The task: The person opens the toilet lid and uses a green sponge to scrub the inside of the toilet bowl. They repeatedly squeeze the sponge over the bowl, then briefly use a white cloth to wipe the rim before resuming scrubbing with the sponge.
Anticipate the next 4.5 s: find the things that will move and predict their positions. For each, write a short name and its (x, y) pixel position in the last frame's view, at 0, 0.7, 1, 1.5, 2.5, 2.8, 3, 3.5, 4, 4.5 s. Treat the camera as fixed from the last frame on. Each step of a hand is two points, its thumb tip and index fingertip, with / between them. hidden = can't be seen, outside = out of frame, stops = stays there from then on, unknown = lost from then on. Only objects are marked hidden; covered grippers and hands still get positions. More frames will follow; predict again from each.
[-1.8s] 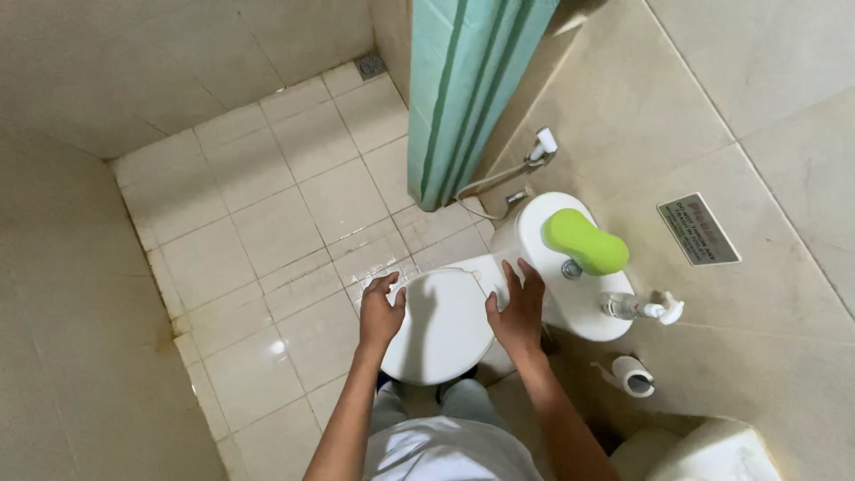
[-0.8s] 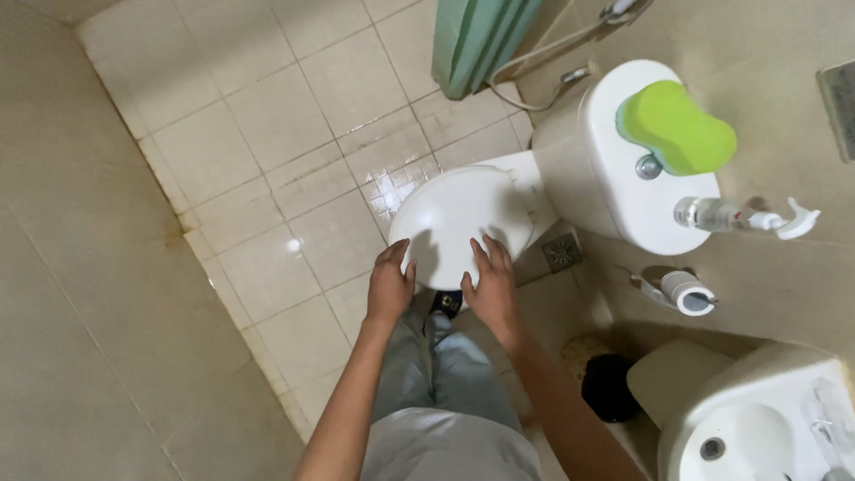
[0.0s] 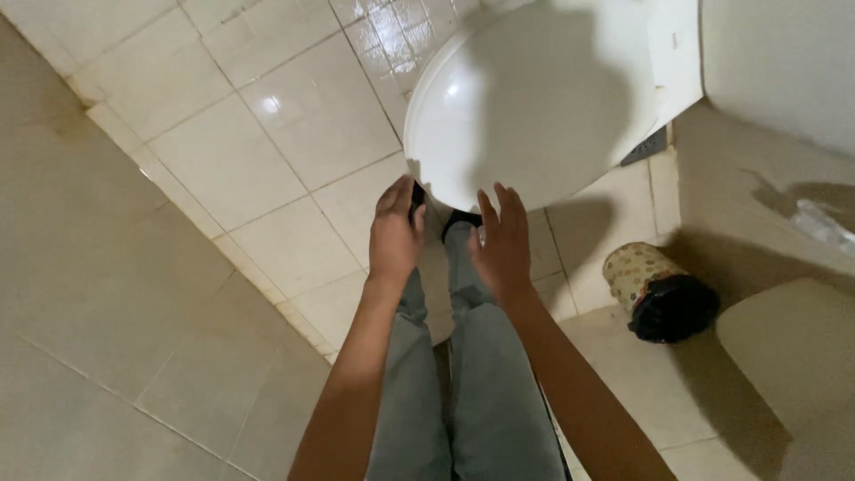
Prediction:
white toilet lid: (534, 100) (534, 100) (528, 167) (539, 150) (566, 162) (569, 168) (595, 161) (737, 141) (797, 107) (811, 102)
left hand: (418, 207)/(407, 176) (449, 190)/(430, 158) (445, 194)/(427, 165) (442, 190)/(429, 162) (497, 222)/(487, 190) (543, 232)/(530, 186) (582, 225)/(571, 175) (727, 171)/(785, 113) (837, 106)/outside outside
right hand: (475, 227)/(484, 193) (455, 205)/(476, 175) (451, 201)/(467, 174) (450, 194)/(465, 170) (504, 252)/(519, 210) (542, 266)/(548, 232) (585, 256)/(598, 228) (769, 223)/(791, 195) outside outside

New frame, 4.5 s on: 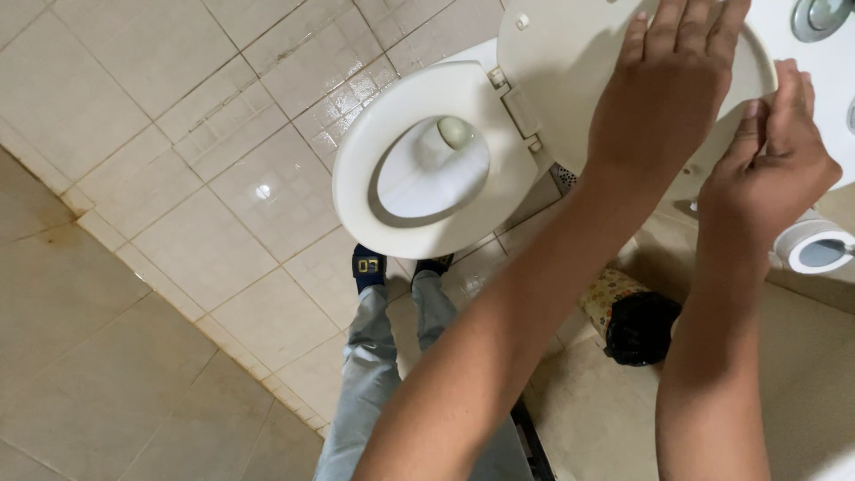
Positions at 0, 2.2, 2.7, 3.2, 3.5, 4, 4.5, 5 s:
white toilet lid: (635, 91) (634, 68) stops
green sponge: hidden hidden hidden (370, 40) (348, 72) (367, 146) (328, 148) (328, 137)
left hand: (716, 58)/outside (514, 116)/(510, 97) unknown

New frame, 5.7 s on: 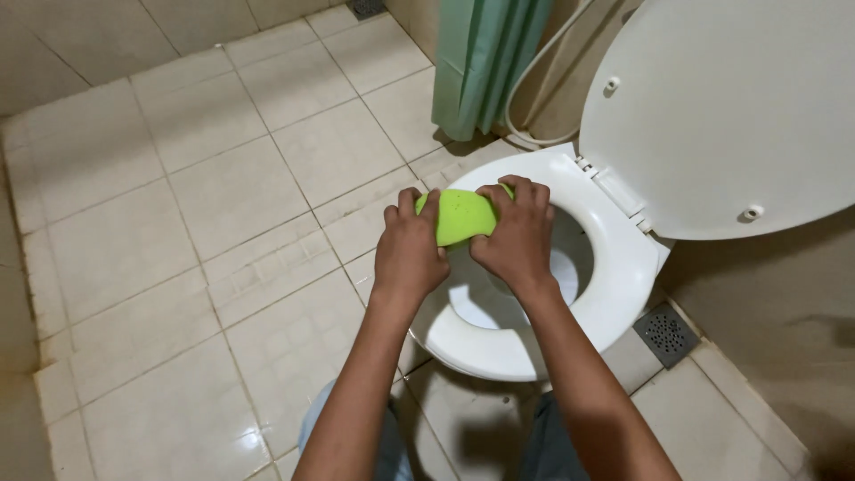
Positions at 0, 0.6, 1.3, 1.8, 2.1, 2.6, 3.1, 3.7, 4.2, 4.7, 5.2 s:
green sponge: (464, 215) (453, 260) (479, 343) (483, 344) (482, 348) (487, 345) (483, 346) (500, 351) (502, 363) (512, 361) (514, 360)
left hand: (435, 252)/(434, 190) (433, 302)/(424, 233) (454, 380)/(450, 307) (472, 353)/(458, 301) (478, 343)/(468, 313) (469, 339)/(463, 314) (467, 337)/(463, 315) (483, 347)/(477, 323) (485, 358)/(478, 334) (493, 354)/(488, 331) (493, 351)/(489, 328)
right hand: (484, 234)/(481, 195) (475, 284)/(474, 239) (494, 374)/(504, 319) (498, 383)/(509, 322) (490, 356)/(495, 321) (490, 354)/(508, 325) (489, 354)/(508, 329) (506, 359)/(525, 339) (512, 365)/(528, 349) (525, 357)/(536, 345) (531, 358)/(540, 340)

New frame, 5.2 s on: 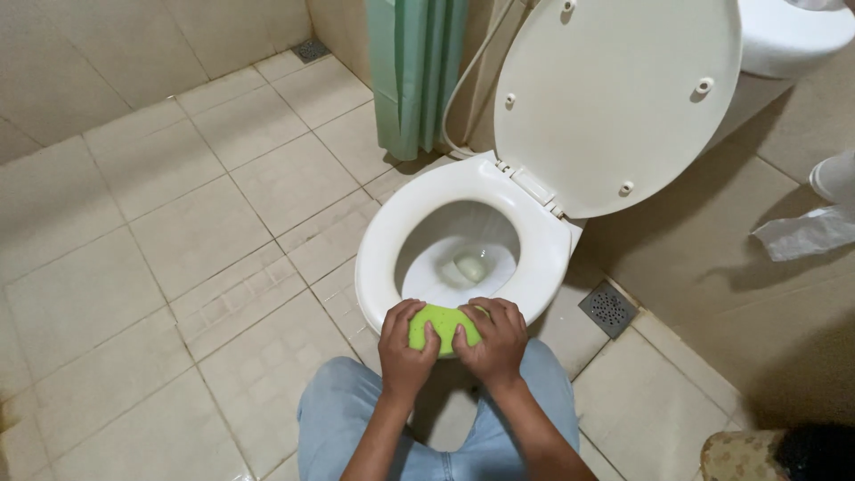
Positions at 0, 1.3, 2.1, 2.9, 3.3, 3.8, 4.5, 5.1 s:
green sponge: (445, 327) (456, 330) (463, 326) (485, 324) (497, 321) (497, 315) (508, 311) (516, 315)
left hand: (427, 322)/(421, 302) (440, 328)/(432, 309) (448, 326)/(439, 307) (471, 326)/(461, 300) (483, 324)/(470, 300) (483, 318)/(471, 293) (494, 313)/(481, 288) (505, 316)/(493, 291)
right hand: (460, 324)/(465, 307) (474, 323)/(479, 315) (481, 314)/(486, 314) (505, 309)/(505, 304) (517, 306)/(516, 302) (517, 300)/(516, 298) (528, 295)/(527, 293) (540, 299)/(537, 298)

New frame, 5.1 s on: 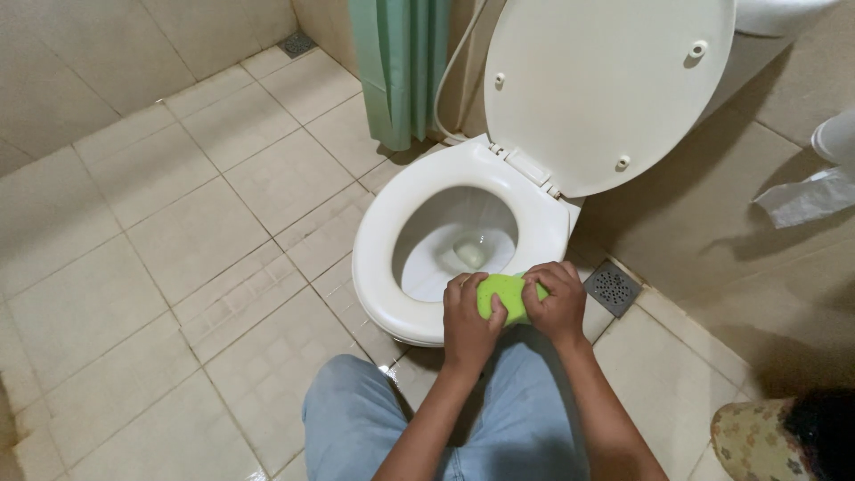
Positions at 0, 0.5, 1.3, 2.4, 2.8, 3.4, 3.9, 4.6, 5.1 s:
green sponge: (508, 297) (516, 300) (515, 294) (520, 281) (524, 278) (533, 276) (537, 271) (531, 262) (529, 262)
left hand: (496, 299)/(482, 275) (500, 302)/(487, 277) (503, 295)/(489, 271) (514, 284)/(499, 256) (516, 282)/(502, 255) (523, 285)/(506, 258) (536, 293)/(508, 258) (537, 287)/(508, 252) (539, 285)/(506, 252)
right hand: (530, 279)/(527, 279) (535, 280)/(534, 282) (537, 274)/(534, 278) (545, 261)/(543, 263) (547, 264)/(546, 263) (551, 262)/(562, 249) (546, 245)/(552, 228) (525, 234)/(549, 216) (531, 240)/(541, 223)

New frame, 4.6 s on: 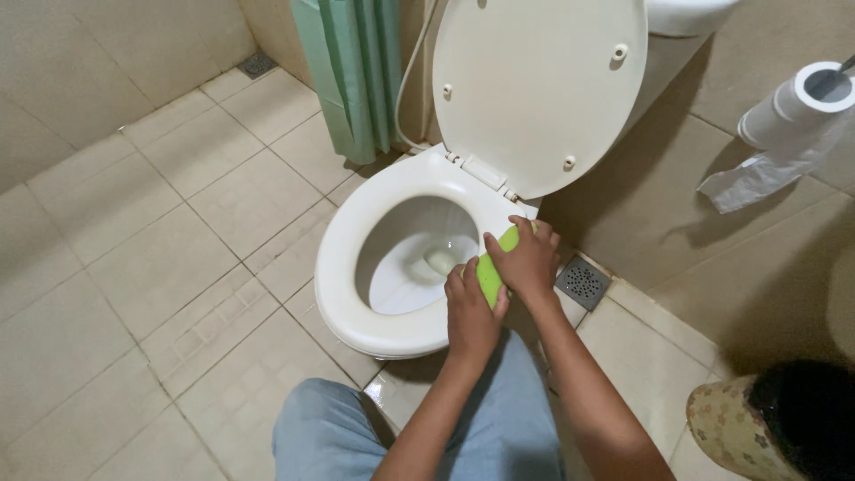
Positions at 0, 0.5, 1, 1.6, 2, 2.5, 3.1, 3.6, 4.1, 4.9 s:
green sponge: (497, 266) (496, 265) (497, 267) (501, 253) (502, 253) (503, 253) (505, 250) (505, 247) (507, 253) (508, 260)
left hand: (504, 290)/(473, 257) (505, 288)/(472, 257) (509, 289)/(474, 257) (514, 275)/(479, 248) (514, 278)/(480, 250) (514, 279)/(481, 251) (513, 276)/(482, 247) (514, 273)/(483, 244) (515, 280)/(485, 248) (514, 287)/(484, 255)
right hand: (490, 238)/(513, 219) (497, 244)/(506, 226) (496, 242)/(501, 224) (497, 229)/(502, 214) (500, 232)/(506, 217) (502, 233)/(508, 219) (504, 228)/(511, 217) (504, 224)/(511, 214) (508, 230)/(515, 220) (508, 235)/(516, 225)

